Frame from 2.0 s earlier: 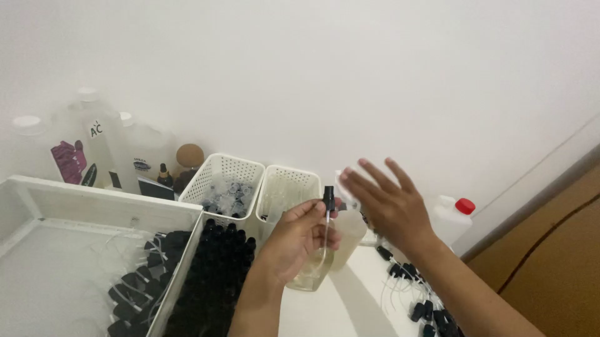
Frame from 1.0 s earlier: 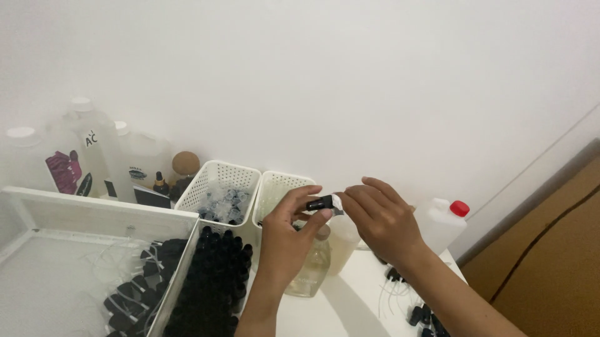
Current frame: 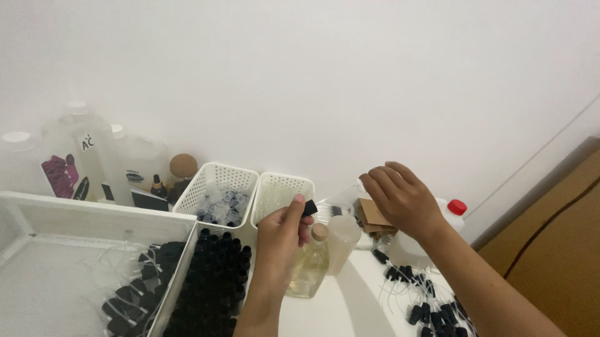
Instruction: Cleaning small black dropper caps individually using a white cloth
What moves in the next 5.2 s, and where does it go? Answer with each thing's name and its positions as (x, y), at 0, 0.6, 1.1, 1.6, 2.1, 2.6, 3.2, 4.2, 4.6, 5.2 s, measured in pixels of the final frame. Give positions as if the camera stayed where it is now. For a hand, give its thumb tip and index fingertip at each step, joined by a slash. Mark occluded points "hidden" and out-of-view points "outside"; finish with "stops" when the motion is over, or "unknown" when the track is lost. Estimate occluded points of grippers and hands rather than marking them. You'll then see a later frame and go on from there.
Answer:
white cloth: (363, 183) (377, 181) (342, 186) (361, 170) (394, 153) (348, 179) (392, 138) (336, 187) (352, 180) (381, 154)
black spray cap with tube: (307, 209) (296, 198) (321, 207) (327, 209) (312, 201) (330, 207) (323, 207) (327, 207) (336, 212) (326, 221)
left hand: (300, 197)/(310, 224) (297, 199)/(296, 197) (330, 212)/(318, 212) (331, 217)/(329, 210) (321, 205)/(312, 203) (334, 212)/(327, 210) (326, 209)/(322, 209) (323, 207)/(324, 214) (334, 213)/(332, 220) (321, 212)/(333, 229)
right hand: (370, 178)/(367, 182) (383, 185)/(381, 180) (343, 186)/(351, 208) (360, 164)/(355, 173) (399, 153)/(394, 152) (347, 178)/(338, 184) (390, 135)/(385, 134) (340, 187)/(329, 199) (357, 175)/(350, 189) (386, 150)/(375, 153)

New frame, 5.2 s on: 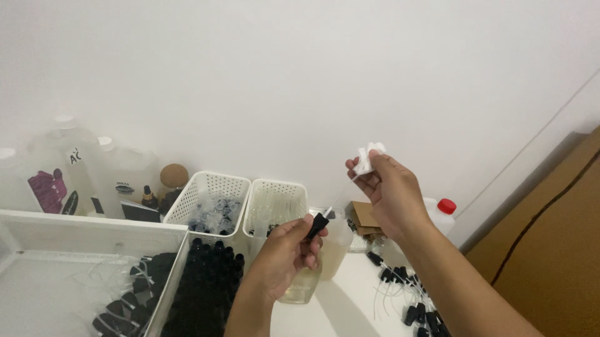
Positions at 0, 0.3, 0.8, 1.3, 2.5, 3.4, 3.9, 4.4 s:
white cloth: (368, 157) (397, 151) (324, 211) (337, 215) (435, 231) (445, 227) (469, 234) (484, 237)
black spray cap with tube: (317, 226) (311, 217) (309, 216) (313, 214) (141, 267) hidden hidden hidden
left hand: (311, 216)/(324, 233) (314, 219)/(312, 215) (317, 223)/(315, 211) (316, 222)/(314, 208) (156, 265)/(143, 250) (200, 300)/(186, 304) (382, 272)/(379, 268) (373, 269)/(373, 266)
right hand: (373, 153)/(363, 157) (403, 149)/(390, 150) (336, 210)/(328, 208) (356, 216)/(343, 214) (436, 231)/(428, 224) (449, 231)/(450, 231) (477, 237)/(479, 236) (492, 241)/(496, 241)

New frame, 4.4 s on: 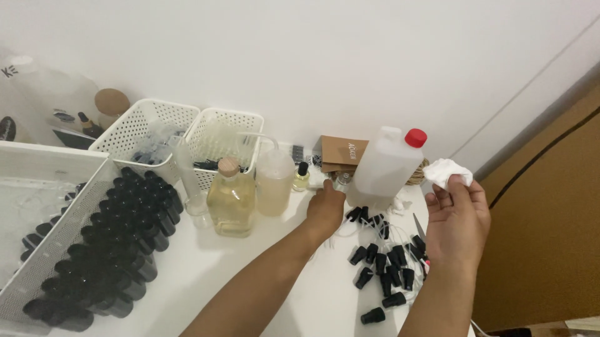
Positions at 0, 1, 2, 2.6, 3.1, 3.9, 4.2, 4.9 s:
white cloth: (446, 173) (343, 169) (247, 125) (202, 134) (289, 117) (226, 127) (255, 131) (228, 111)
black spray cap with tube: (317, 189) (254, 168) (200, 136) (184, 135) (184, 128) (173, 125) (168, 123) (188, 128)
left hand: (334, 207)/(336, 205) (267, 175)/(266, 161) (205, 144)/(207, 129) (186, 132)/(196, 133) (182, 128)/(189, 122) (174, 133)/(176, 126) (171, 132)/(168, 120) (192, 134)/(183, 113)
right hand: (454, 178)/(460, 178) (336, 180)/(350, 154) (256, 137)/(238, 103) (230, 121)/(203, 125) (312, 136)/(287, 110) (234, 132)/(240, 137) (262, 132)/(262, 125) (239, 116)/(226, 105)

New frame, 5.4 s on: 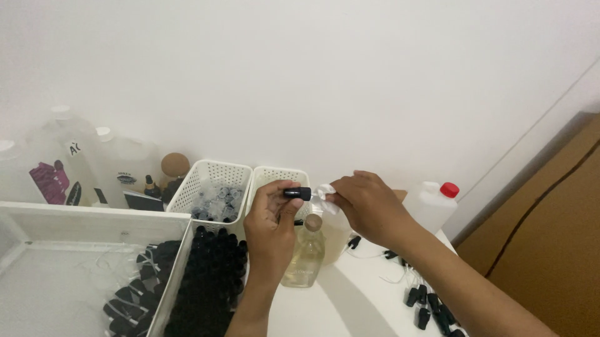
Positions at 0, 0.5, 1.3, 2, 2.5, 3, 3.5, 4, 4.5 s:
white cloth: (324, 198) (364, 212) (332, 207) (365, 216) (338, 209) (332, 214) (371, 207) (328, 208) (349, 172)
black spray cap with tube: (298, 194) (276, 191) (302, 196) (292, 189) (312, 196) (302, 193) (281, 188) (319, 192) (328, 197)
left hand: (299, 201)/(292, 184) (277, 192)/(259, 185) (306, 196)/(290, 188) (289, 193)/(280, 181) (310, 200)/(301, 187) (301, 196)/(291, 184) (284, 191)/(266, 179) (312, 198)/(317, 189) (324, 206)/(320, 196)
right hand: (331, 196)/(341, 203) (372, 212)/(370, 207) (339, 206)/(356, 225) (369, 213)/(385, 234) (341, 213)/(329, 206) (334, 211)/(333, 213) (376, 210)/(372, 204) (329, 211)/(335, 198) (354, 174)/(354, 170)

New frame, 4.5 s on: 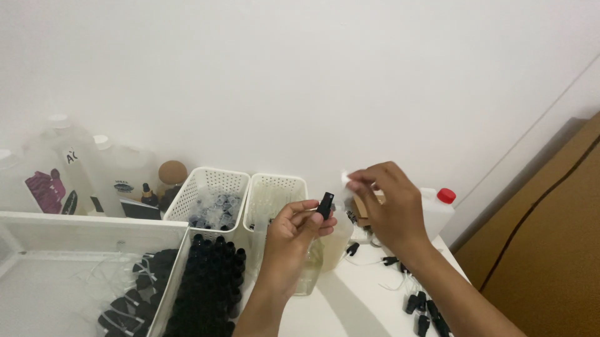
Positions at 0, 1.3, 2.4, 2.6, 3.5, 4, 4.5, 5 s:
white cloth: (346, 180) (312, 208) (302, 211) (311, 202) (309, 211) (314, 207) (324, 200) (332, 195)
black spray cap with tube: (325, 205) (315, 197) (309, 200) (307, 210) hidden hidden (317, 212) (323, 208)
left hand: (322, 214)/(318, 204) (308, 211)/(309, 208) (301, 211)/(305, 208) (297, 211)/(303, 206) (312, 217)/(309, 220) (303, 209)/(303, 212) (311, 209)/(314, 213) (323, 215)/(317, 213)
right hand: (352, 182)/(351, 178) (320, 206)/(316, 204) (305, 204)/(305, 202) (313, 196)/(313, 194) (322, 211)/(313, 209) (328, 207)/(320, 204) (337, 199)/(331, 199) (342, 191)/(338, 193)

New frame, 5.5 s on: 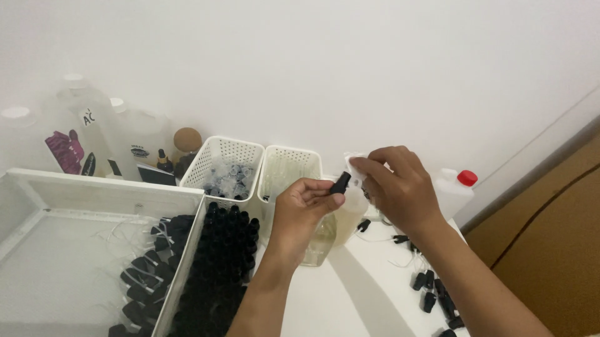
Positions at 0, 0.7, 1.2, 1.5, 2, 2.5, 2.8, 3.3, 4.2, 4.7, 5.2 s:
white cloth: (354, 167) (333, 178) (346, 184) (333, 198) (336, 194) (343, 187) (337, 191) (344, 192) (362, 171) (361, 169) (390, 187)
black spray cap with tube: (340, 183) (331, 191) (336, 194) (342, 184) (342, 185) (333, 195) hidden hidden (345, 185) (347, 178) (329, 167)
left hand: (345, 196)/(332, 185) (323, 184)/(330, 189) (333, 191)/(340, 193) (333, 198)/(341, 205) (330, 198)/(333, 196) (328, 191)/(332, 191) (330, 193)/(338, 197) (343, 201)/(339, 198) (322, 192)/(334, 202) (341, 191)/(336, 183) (330, 182)/(317, 170)
right hand: (364, 166)/(357, 165) (346, 177)/(332, 178) (354, 186)/(347, 189) (345, 198)/(334, 201) (347, 198)/(335, 196) (349, 185)/(342, 187) (347, 190)/(337, 190) (363, 188)/(344, 190) (371, 172)/(361, 164) (372, 170)/(359, 162) (398, 194)/(395, 177)

